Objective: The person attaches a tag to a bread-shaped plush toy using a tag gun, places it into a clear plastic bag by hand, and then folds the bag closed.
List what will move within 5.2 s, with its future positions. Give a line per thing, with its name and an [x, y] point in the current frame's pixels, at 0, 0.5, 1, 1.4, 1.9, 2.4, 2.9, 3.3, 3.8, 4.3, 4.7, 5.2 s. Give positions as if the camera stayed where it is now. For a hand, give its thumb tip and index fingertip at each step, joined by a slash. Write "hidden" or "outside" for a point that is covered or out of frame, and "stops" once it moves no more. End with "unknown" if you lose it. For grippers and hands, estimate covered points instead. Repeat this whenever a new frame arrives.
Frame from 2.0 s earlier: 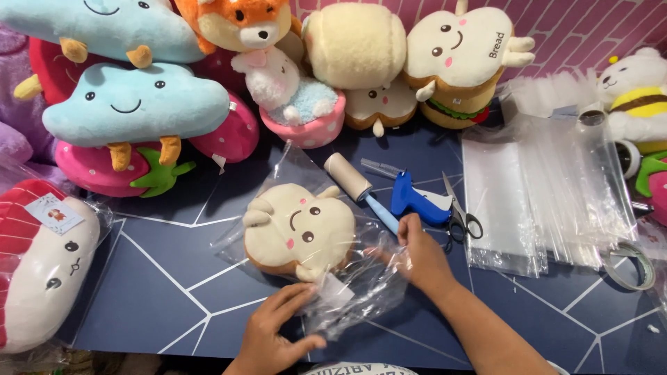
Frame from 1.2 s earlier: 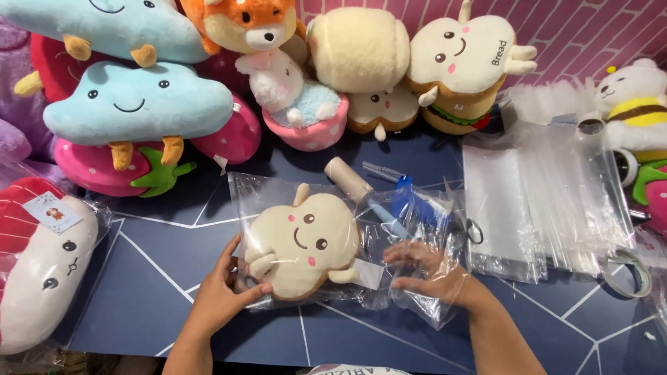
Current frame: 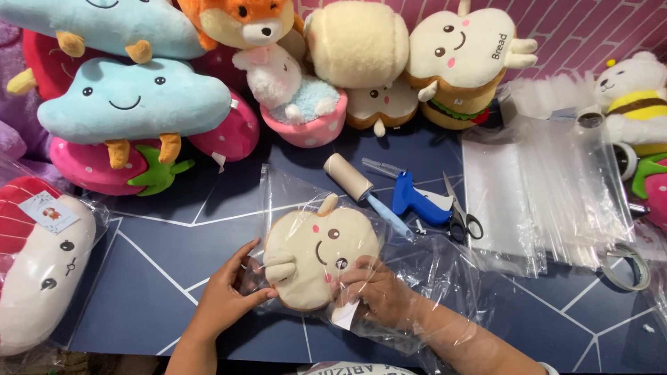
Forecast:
bread-shaped plush toy: [319, 256] [326, 255] [321, 250] [321, 249] [319, 244] [294, 253] [278, 271] [276, 278] [298, 267] [316, 240] [317, 244] [288, 220]
clear plastic bag: [365, 267] [368, 267] [363, 266] [360, 267] [364, 263] [344, 267] [336, 263] [331, 253] [342, 224] [325, 178] [325, 181] [302, 271]
left hand: [276, 291]/[257, 240] [264, 274]/[258, 239] [286, 290]/[271, 265] [319, 301]/[318, 297] [328, 301]/[312, 249] [319, 300]/[291, 240] [257, 287]/[243, 250] [282, 198]/[275, 185] [281, 196]/[287, 207] [263, 173]/[262, 180] [279, 177]/[280, 166] [244, 292]/[269, 289]
right hand: [344, 301]/[348, 299] [339, 307]/[342, 302] [335, 325]/[324, 283] [331, 321]/[323, 280] [345, 285]/[355, 253] [352, 289]/[348, 255] [466, 246]/[456, 244] [409, 308]/[387, 307] [394, 227]/[371, 217] [395, 154]/[366, 154] [395, 147]/[368, 140] [361, 288]/[347, 280]

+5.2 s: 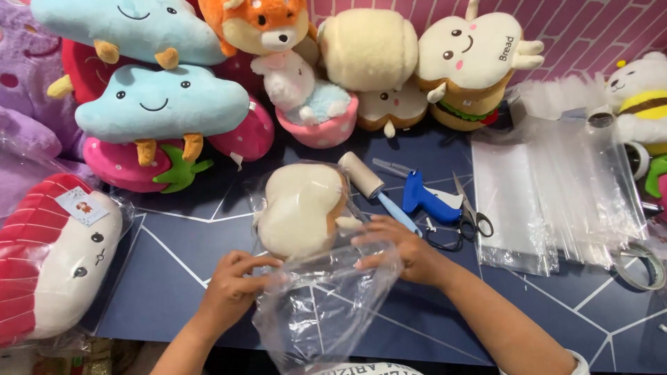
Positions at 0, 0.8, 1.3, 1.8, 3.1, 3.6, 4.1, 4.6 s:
bread-shaped plush toy: [302, 210] [302, 192] stops
left hand: [259, 281]/[283, 278] [272, 321]/[288, 309] [245, 306]/[267, 297] [286, 330]/[286, 263] [283, 361]/[294, 298] [290, 320]/[284, 322] [305, 309]/[311, 279] [307, 316]/[304, 282]
right hand: [371, 277]/[358, 269] [400, 264]/[382, 261] [377, 292]/[363, 268] [389, 326]/[358, 251] [388, 349]/[347, 272] [361, 297]/[354, 282] [361, 289]/[358, 273] [363, 290]/[358, 273]

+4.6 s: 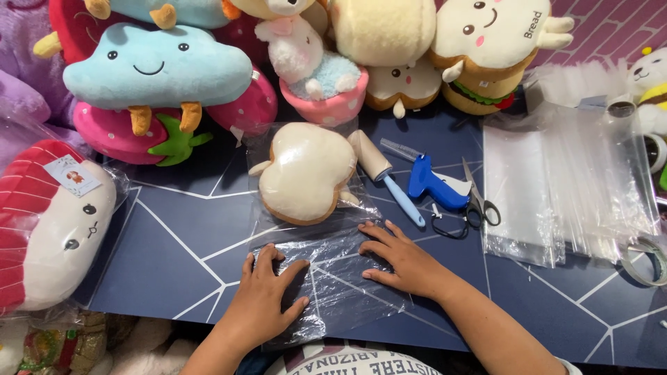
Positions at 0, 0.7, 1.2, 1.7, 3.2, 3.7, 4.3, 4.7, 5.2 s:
clear plastic bag: [317, 235] [317, 235] [317, 234] [317, 216] [315, 212] stops
left hand: [306, 299]/[304, 265] [278, 361]/[281, 310] [280, 340]/[279, 319] [260, 297]/[267, 295] [256, 279]/[251, 277] [254, 278]/[250, 276] [266, 275]/[253, 278] [266, 281]/[283, 275] [272, 277]/[279, 266]
right hand: [364, 275]/[360, 258] [400, 325]/[353, 269] [406, 320]/[360, 280] [405, 314]/[365, 281] [375, 252]/[378, 264] [372, 245]/[369, 238] [373, 240]/[374, 233] [375, 240]/[366, 235] [365, 255]/[364, 239]

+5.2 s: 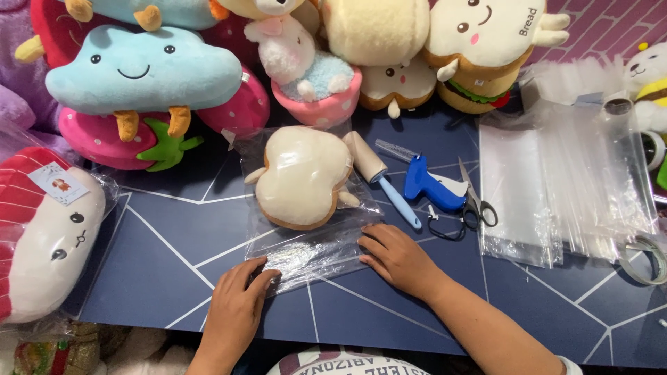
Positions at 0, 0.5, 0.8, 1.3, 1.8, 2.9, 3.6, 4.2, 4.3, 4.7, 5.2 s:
left hand: [266, 284]/[274, 272] [272, 293]/[267, 284] [276, 298]/[265, 282] [256, 283]/[258, 276] [255, 272]/[250, 276] [269, 285]/[273, 273] [264, 267]/[266, 269] [272, 262]/[257, 265] [271, 266]/[266, 267] [295, 274]/[324, 254] [326, 277]/[323, 253]
right hand: [360, 259]/[359, 243] [376, 264]/[374, 259] [378, 256]/[371, 251] [377, 247]/[370, 242] [371, 244]/[371, 245] [363, 265]/[357, 254] [364, 244]/[362, 247] [362, 241]/[363, 239] [363, 240]/[363, 238] [357, 250]/[348, 251] [373, 254]/[349, 250]

